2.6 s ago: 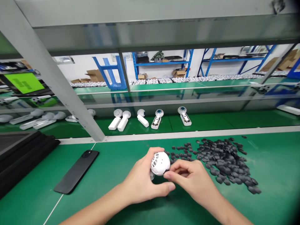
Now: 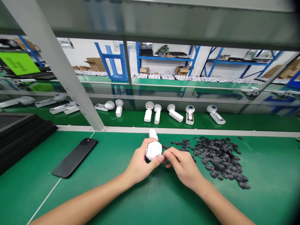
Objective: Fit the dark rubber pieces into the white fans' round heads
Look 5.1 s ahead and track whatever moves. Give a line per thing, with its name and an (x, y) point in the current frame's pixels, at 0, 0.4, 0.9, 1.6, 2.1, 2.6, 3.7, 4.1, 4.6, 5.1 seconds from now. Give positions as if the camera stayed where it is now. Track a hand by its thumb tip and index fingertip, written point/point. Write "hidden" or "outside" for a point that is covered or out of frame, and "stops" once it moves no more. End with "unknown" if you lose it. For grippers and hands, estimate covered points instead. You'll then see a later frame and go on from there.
white handheld fan: (154, 146) (148, 145) (148, 144) (155, 146) (153, 144) (148, 141) (152, 140) (150, 107) (168, 114) (168, 114)
white handheld fan: (73, 109) (73, 109) (73, 109) (73, 109) (73, 109) (73, 109) (73, 109) (73, 109) (112, 109) (139, 108)
dark rubber piece: hidden hidden (169, 161) (157, 169) hidden hidden hidden hidden hidden hidden
left hand: (163, 158)/(157, 143) (155, 151)/(153, 141) (158, 160)/(154, 146) (166, 180)/(164, 158) (161, 161)/(160, 154) (156, 156)/(149, 133) (159, 155)/(158, 149) (144, 115)/(141, 116) unknown
right hand: (165, 155)/(164, 161) (171, 163)/(168, 160) (169, 163)/(169, 164) (156, 168)/(166, 173) (169, 152)/(167, 159) (166, 153)/(166, 158) (165, 155)/(163, 161) (179, 143)/(175, 144) (177, 147)/(173, 148) (167, 148)/(166, 147)

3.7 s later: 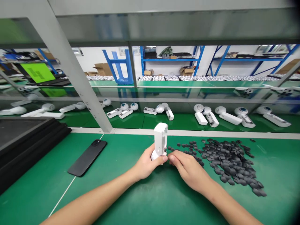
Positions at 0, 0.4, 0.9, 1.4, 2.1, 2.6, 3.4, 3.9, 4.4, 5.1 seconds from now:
white handheld fan: (160, 142) (157, 109) (175, 116) stops
white handheld fan: (128, 111) (128, 111) (135, 111) (143, 111) (158, 160) (158, 173) (155, 175) (155, 175) (154, 177) (160, 166)
dark rubber piece: hidden hidden hidden hidden (174, 155) (165, 161) (166, 162) hidden hidden hidden
left hand: (167, 156)/(164, 150) (150, 116)/(147, 118) unknown
right hand: (172, 156)/(170, 163) (186, 145)/(182, 146) (184, 149)/(180, 150) (174, 150)/(173, 148) (176, 157)/(175, 159) (168, 162)/(169, 166) (167, 162)/(171, 166) (175, 155)/(170, 156) (178, 155)/(177, 157) (172, 170)/(175, 175)

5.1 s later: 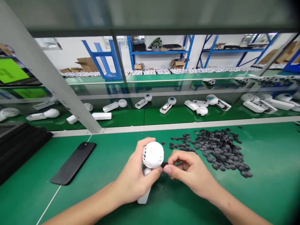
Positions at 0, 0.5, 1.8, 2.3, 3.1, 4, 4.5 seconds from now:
white handheld fan: (150, 167) (154, 165) (143, 164) (152, 149) (155, 151) (155, 152) (147, 148)
dark rubber piece: hidden hidden hidden (169, 148) (163, 165) (161, 166) hidden
left hand: (161, 168)/(155, 141) (173, 187)/(163, 148) (159, 157)/(155, 146) (159, 162)/(157, 141) (158, 168)/(159, 147) (165, 170)/(159, 149) (154, 157)/(151, 145)
right hand: (165, 167)/(169, 171) (164, 171)/(169, 175) (168, 146)/(163, 141) (169, 144)/(169, 146) (164, 169)/(166, 173) (165, 165)/(167, 168) (175, 148)/(171, 147)

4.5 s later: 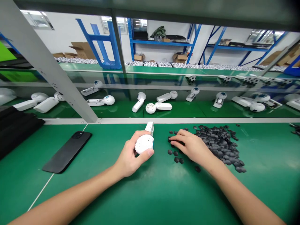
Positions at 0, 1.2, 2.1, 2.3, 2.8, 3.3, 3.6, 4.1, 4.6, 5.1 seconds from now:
white handheld fan: (146, 140) (151, 136) (150, 139) (149, 139) (146, 132) (156, 138) (157, 138) (159, 135) (154, 94) (174, 105)
white handheld fan: (49, 103) (49, 103) (49, 103) (49, 103) (49, 103) (49, 103) (49, 103) (49, 103) (49, 103) (128, 100)
dark rubber piece: (170, 140) (159, 155) hidden hidden hidden hidden hidden hidden hidden hidden
dark rubber piece: hidden hidden hidden (171, 142) (167, 145) (157, 153) hidden hidden hidden hidden
left hand: (153, 150)/(150, 137) (156, 159)/(160, 145) (154, 148)/(153, 145) (153, 148)/(153, 139) (155, 151)/(152, 138) (159, 160)/(157, 141) (160, 161)/(158, 144) (156, 147)/(153, 143) (147, 109)/(144, 111) (134, 98)/(130, 96)
right hand: (174, 142)/(170, 141) (159, 156)/(160, 159) (177, 136)/(177, 145) (175, 142)/(173, 143) (169, 145)/(167, 147) (157, 152)/(163, 156) (156, 153)/(162, 158) (168, 144)/(161, 151) (173, 139)/(168, 137) (173, 134)/(169, 137)

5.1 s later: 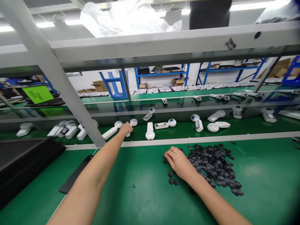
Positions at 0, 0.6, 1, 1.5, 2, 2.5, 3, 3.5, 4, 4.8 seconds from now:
white handheld fan: (130, 127) (141, 168) (129, 177) (125, 176) (126, 176) (127, 177) (129, 171) (136, 167) (134, 170) (135, 172)
dark rubber piece: hidden (161, 162) (154, 168) (156, 170) (157, 170) hidden hidden hidden hidden hidden
left hand: (136, 123)/(133, 122) (151, 153)/(154, 158) (154, 163)/(154, 158) (161, 175)/(156, 158) (160, 174)/(157, 161) (156, 166)/(153, 162) (152, 164)/(149, 155) (156, 179)/(153, 155) (165, 191)/(156, 157) (159, 183)/(158, 166)
right hand: (167, 155)/(164, 158) (162, 160)/(163, 163) (155, 169)/(157, 172) (157, 171)/(160, 174) (159, 170)/(162, 174) (172, 180)/(173, 180) (162, 175)/(164, 177) (157, 175)/(162, 178) (156, 179)/(160, 182) (170, 161)/(167, 161)

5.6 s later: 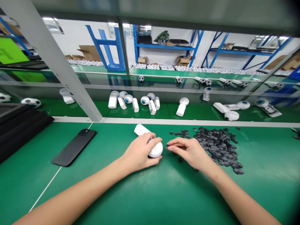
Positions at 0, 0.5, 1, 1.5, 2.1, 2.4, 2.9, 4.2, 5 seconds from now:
white handheld fan: (149, 141) (152, 138) (153, 139) (152, 140) (149, 140) (150, 141) (148, 136) (154, 140) (157, 142)
dark rubber piece: (167, 146) (161, 152) (161, 151) (161, 153) hidden hidden hidden hidden hidden
dark rubber piece: hidden hidden hidden hidden (175, 152) (174, 153) (165, 153) (161, 156) (160, 161)
left hand: (160, 157)/(161, 141) (160, 156)/(157, 136) (167, 160)/(159, 137) (166, 161)/(158, 138) (159, 150)/(156, 140) (160, 153)/(157, 140) (159, 157)/(157, 142) (167, 164)/(164, 150) (163, 164)/(164, 140)
right hand: (169, 149)/(168, 148) (161, 153)/(164, 156) (158, 154)/(168, 158) (159, 154)/(168, 158) (179, 150)/(177, 151) (175, 152)/(175, 153) (166, 152)/(167, 155) (159, 155)/(167, 161) (175, 131)/(173, 133)

